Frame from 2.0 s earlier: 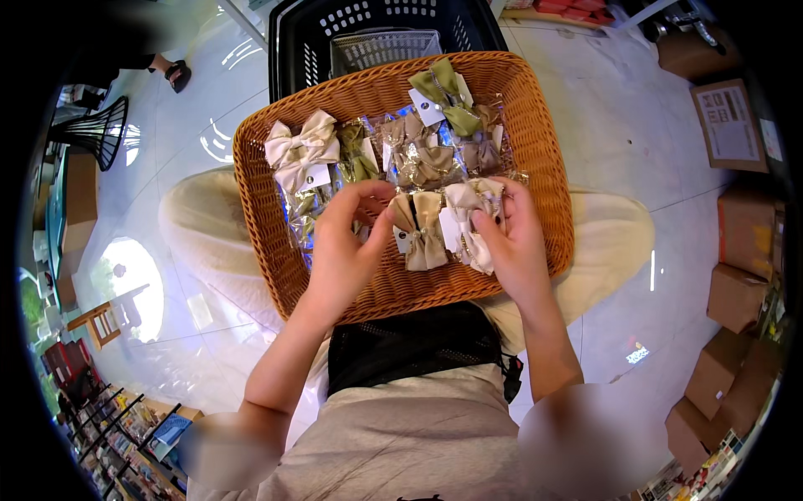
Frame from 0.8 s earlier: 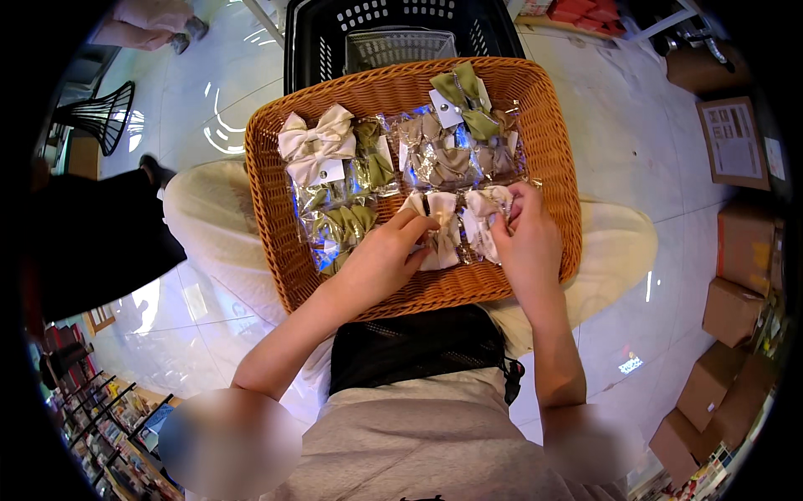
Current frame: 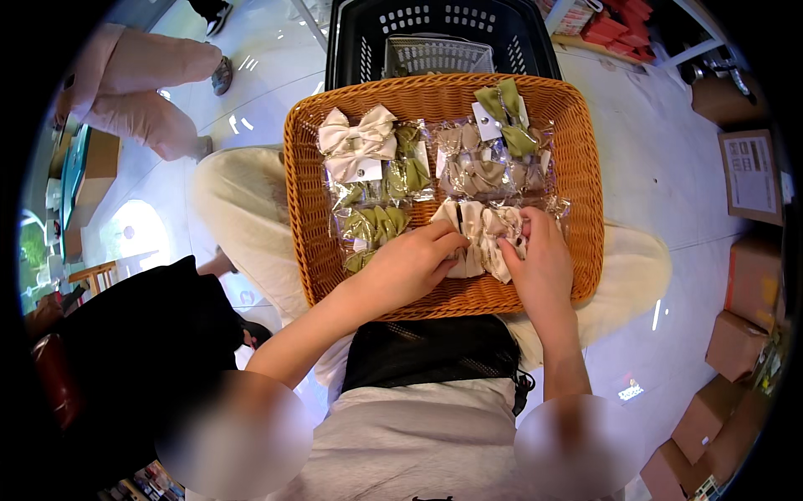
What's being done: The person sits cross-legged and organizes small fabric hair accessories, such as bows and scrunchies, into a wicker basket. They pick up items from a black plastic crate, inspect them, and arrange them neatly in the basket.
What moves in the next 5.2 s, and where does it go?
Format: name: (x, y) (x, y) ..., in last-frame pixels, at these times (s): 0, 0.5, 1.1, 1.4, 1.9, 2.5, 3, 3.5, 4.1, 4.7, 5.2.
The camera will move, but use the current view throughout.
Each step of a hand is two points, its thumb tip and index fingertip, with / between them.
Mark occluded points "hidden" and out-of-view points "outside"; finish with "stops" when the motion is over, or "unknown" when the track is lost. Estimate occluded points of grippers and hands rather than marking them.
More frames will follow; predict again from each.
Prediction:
cream bow clips on card: (460, 238) (466, 261) (466, 261) (466, 261) (466, 261) (466, 261) hidden hidden (459, 222) (455, 224) (458, 229)
cream bow clips on card: (503, 240) (505, 238) (507, 262) (507, 262) (507, 262) (507, 262) hidden hidden (509, 240) stops
cream bow clips on card: (356, 142) (365, 139) (476, 205) (473, 205) (481, 216) (493, 224) (489, 255) (490, 255) (556, 235) (550, 240) (545, 235)
left hand: (450, 266)/(462, 249) (365, 162)/(356, 125) (473, 221)/(462, 191) (466, 210)/(457, 187) (478, 228)/(468, 182) (459, 217)/(454, 216) (476, 245)/(469, 244) (474, 238)/(467, 239) (485, 256)/(500, 234) (485, 269)/(505, 237) (486, 261)/(519, 217)
right hand: (504, 241)/(525, 215) (514, 239)/(534, 214) (501, 192)/(495, 187) (512, 198)/(497, 190) (501, 210)/(493, 201) (529, 221)/(520, 204) (507, 245)/(506, 236) (511, 238)/(509, 233) (572, 213)/(568, 202) (554, 244)/(566, 216) (540, 258)/(558, 215)

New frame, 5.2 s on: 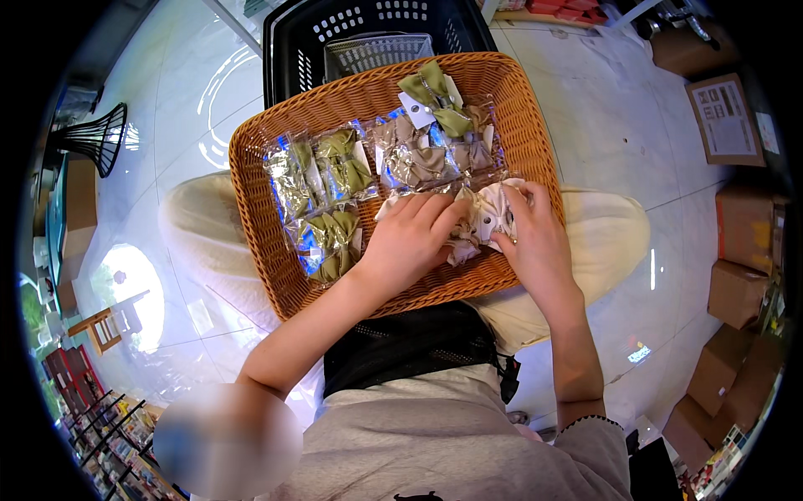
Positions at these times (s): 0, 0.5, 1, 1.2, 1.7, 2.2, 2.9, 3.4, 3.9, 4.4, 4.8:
cream bow clips on card: (408, 223) (407, 224) (412, 228) (414, 230) (420, 233) (414, 231) (394, 241) stops
cream bow clips on card: (463, 228) (465, 228) (459, 227) (458, 228) (450, 226) (438, 237) stops
green bow clip on white card: (438, 98) (438, 98) (438, 98) (438, 98) (438, 98) (438, 98) (438, 98) (447, 101) (408, 159) (400, 180) (409, 180)
green bow clip with pearl: (430, 106) (430, 106) (430, 106) (430, 106) (430, 106) (430, 106) (430, 106) (440, 109) (400, 177) (400, 203) (414, 204)
left hand: (444, 250)/(467, 200) (459, 239)/(466, 192) (449, 238)/(455, 185) (404, 246)/(400, 198) (421, 251)/(424, 208) (409, 238)/(410, 201) (273, 174)/(236, 144) (437, 102)/(415, 84) (386, 166)/(385, 153) (388, 211)/(392, 194) (396, 217)/(401, 199)
right hand: (500, 238)/(511, 191) (501, 236)/(513, 190) (505, 232)/(519, 194) (474, 246)/(480, 207) (472, 233)/(477, 199) (489, 227)/(494, 198) (546, 173)/(540, 178) (549, 172)/(551, 168) (438, 161)/(440, 139) (450, 176)/(434, 191) (472, 174)/(460, 183)

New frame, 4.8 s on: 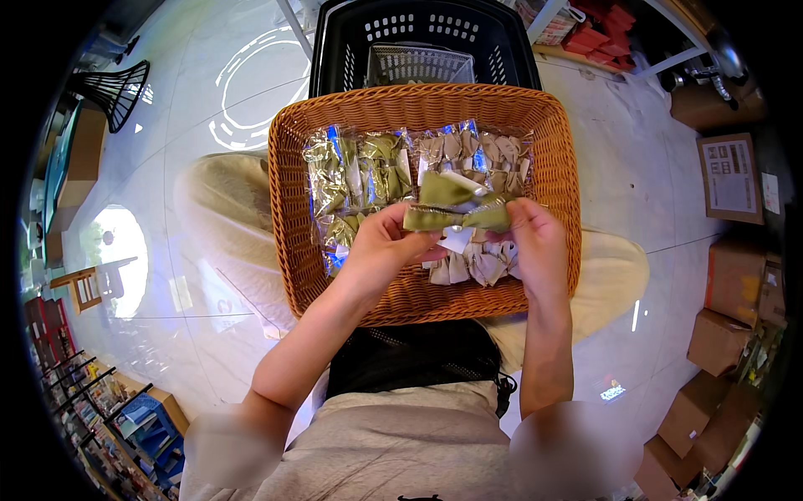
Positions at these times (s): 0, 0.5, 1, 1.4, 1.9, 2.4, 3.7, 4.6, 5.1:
green bow clip on white card: (458, 198) (437, 184) (463, 207) (469, 221) (471, 206) (453, 182) (449, 187) (479, 197) (478, 192)
green bow clip with pearl: (458, 220) (503, 221) (535, 280) (512, 284) (514, 276) (512, 226) (470, 226) (470, 222) (469, 208)
left hand: (434, 230)/(439, 213) (423, 204)/(429, 195) (443, 225)/(445, 207) (449, 244)/(453, 223) (450, 241)/(450, 229) (437, 216)/(448, 208) (414, 202)/(431, 196) (430, 209)/(438, 214) (432, 213)/(441, 214)
right hand: (510, 202)/(495, 208) (534, 232)/(527, 225) (524, 218)/(504, 216) (493, 221)/(480, 225) (503, 205)/(490, 218) (527, 217)/(507, 212) (489, 242)/(481, 220) (486, 238)/(480, 228) (486, 230)/(477, 225)

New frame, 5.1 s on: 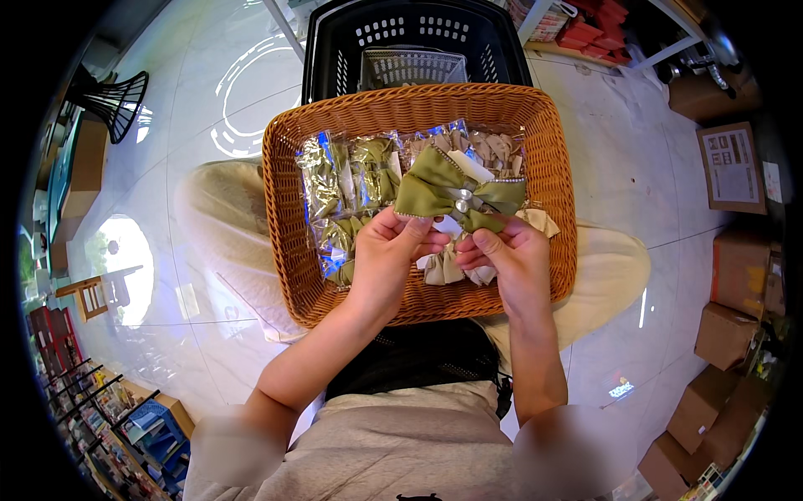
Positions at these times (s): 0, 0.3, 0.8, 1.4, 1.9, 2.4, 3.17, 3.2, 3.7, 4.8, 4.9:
wicker basket: (419, 203) (419, 203) (419, 203) (419, 203) (419, 203) (419, 203) (419, 203) (419, 203) (419, 203) (569, 157) (572, 159)
cream bow clips on card: (442, 261) (442, 261) (442, 261) (442, 242) (438, 240) (440, 241) (439, 242) (439, 242) (440, 241) (540, 157) (540, 157)
green bow clip on white card: (465, 190) (464, 192) (471, 215) (406, 243) (405, 247) (411, 250) (531, 135) stops
green bow clip with pearl: (457, 207) (456, 209) (465, 229) (392, 248) (391, 252) (399, 254) (525, 122) stops
left hand: (422, 213)/(432, 214) (420, 220)/(430, 220) (352, 270)/(348, 250) (349, 281)/(363, 234) (362, 269)/(381, 229) (377, 268)/(391, 233) (371, 255)/(378, 231) (375, 259)/(381, 234) (386, 272)/(389, 245) (406, 115)/(392, 117) (415, 149)/(392, 124)
right hand: (476, 229)/(468, 223) (483, 220)/(477, 206) (468, 229)/(474, 207) (405, 261)/(418, 224) (408, 274)/(426, 267) (417, 272)/(426, 261) (433, 255)/(439, 237) (432, 254)/(439, 237) (436, 248)/(442, 233) (620, 280)/(610, 256) (615, 285)/(605, 263)

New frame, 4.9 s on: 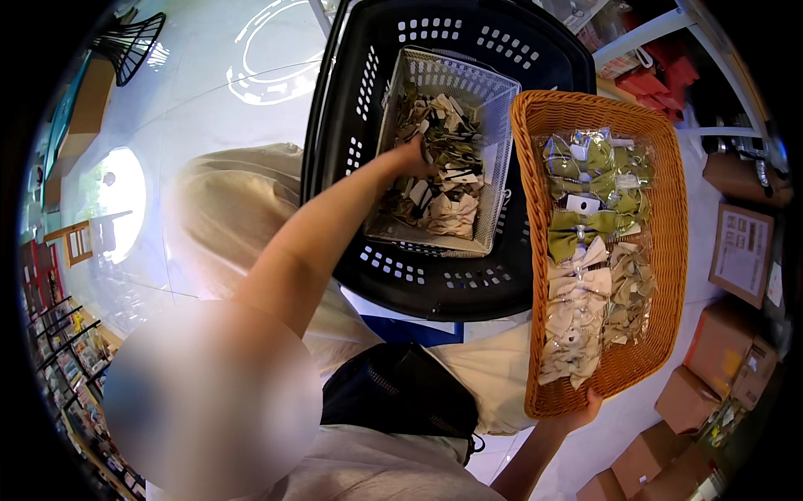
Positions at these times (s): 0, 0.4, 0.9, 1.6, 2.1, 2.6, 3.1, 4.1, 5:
wicker basket: (602, 248) (595, 229) (582, 233) (441, 263) (439, 311) stops
taupe bow clips on card: hidden hidden (398, 115) (375, 336) (474, 355) (557, 278) (544, 313) (564, 316) (570, 325)
taupe bow clips on card: hidden hidden (389, 166) (358, 326) (457, 357) (446, 351) hidden hidden (458, 304)
green bow pair on white card: hidden hidden (408, 156) (348, 314) (433, 351) (422, 340) (474, 326) (463, 327) (448, 301)
left hand: (436, 172)/(417, 133) (412, 198)/(409, 145) (407, 132)/(382, 80) (342, 284)/(366, 273) (442, 310)/(466, 305) (432, 309)/(459, 290) (506, 292)/(508, 285) (499, 283)/(501, 267) (460, 244)/(472, 231)
right hand: (595, 389)/(595, 358) (593, 376)/(589, 349) (600, 376)/(596, 342) (575, 318)/(572, 291) (477, 342)/(496, 313) (575, 282)/(584, 271) (556, 303)/(561, 282) (563, 286)/(560, 275) (483, 322)/(517, 275)

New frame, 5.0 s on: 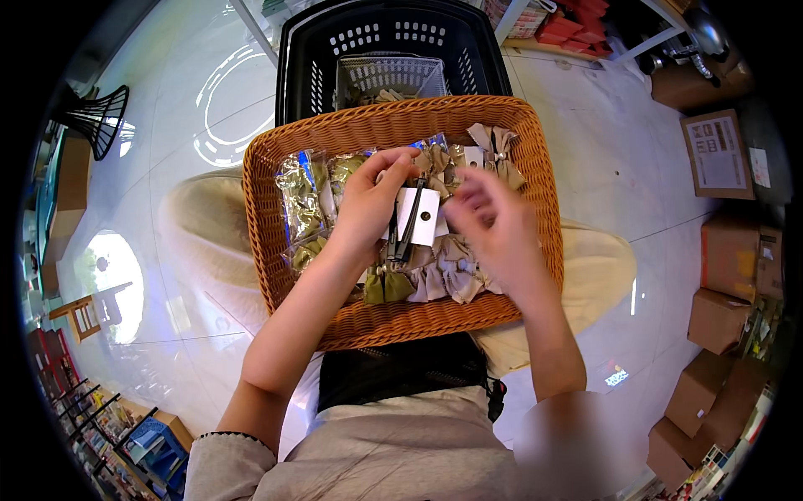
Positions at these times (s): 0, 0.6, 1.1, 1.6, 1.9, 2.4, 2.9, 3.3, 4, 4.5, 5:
taupe bow clips on card: (424, 220) (445, 192) (457, 179) (453, 181) (449, 175) (445, 169) (483, 172) (464, 155) (462, 159) (453, 156) (457, 166)
green bow pair on white card: (413, 217) (409, 233) (413, 229) (430, 240) (434, 240) (436, 247) (432, 249) (384, 196) (388, 182) (420, 217) (419, 230)
left hand: (404, 160)/(415, 153) (422, 189)/(411, 174) (420, 194)/(417, 174) (438, 201)/(436, 202) (434, 201)/(436, 206) (441, 202)/(447, 205) (441, 208)/(446, 208) (368, 176)/(369, 159) (371, 171)/(368, 147) (436, 171)/(439, 178) (425, 180)/(438, 186)
right hand: (443, 215)/(461, 171) (468, 201)/(476, 180) (469, 207)/(473, 203) (461, 216)/(475, 192) (463, 215)/(484, 184) (465, 209)/(481, 178) (504, 192)/(510, 173) (460, 203)/(471, 188) (465, 184)/(489, 173) (462, 190)/(488, 166) (476, 197)/(466, 196)

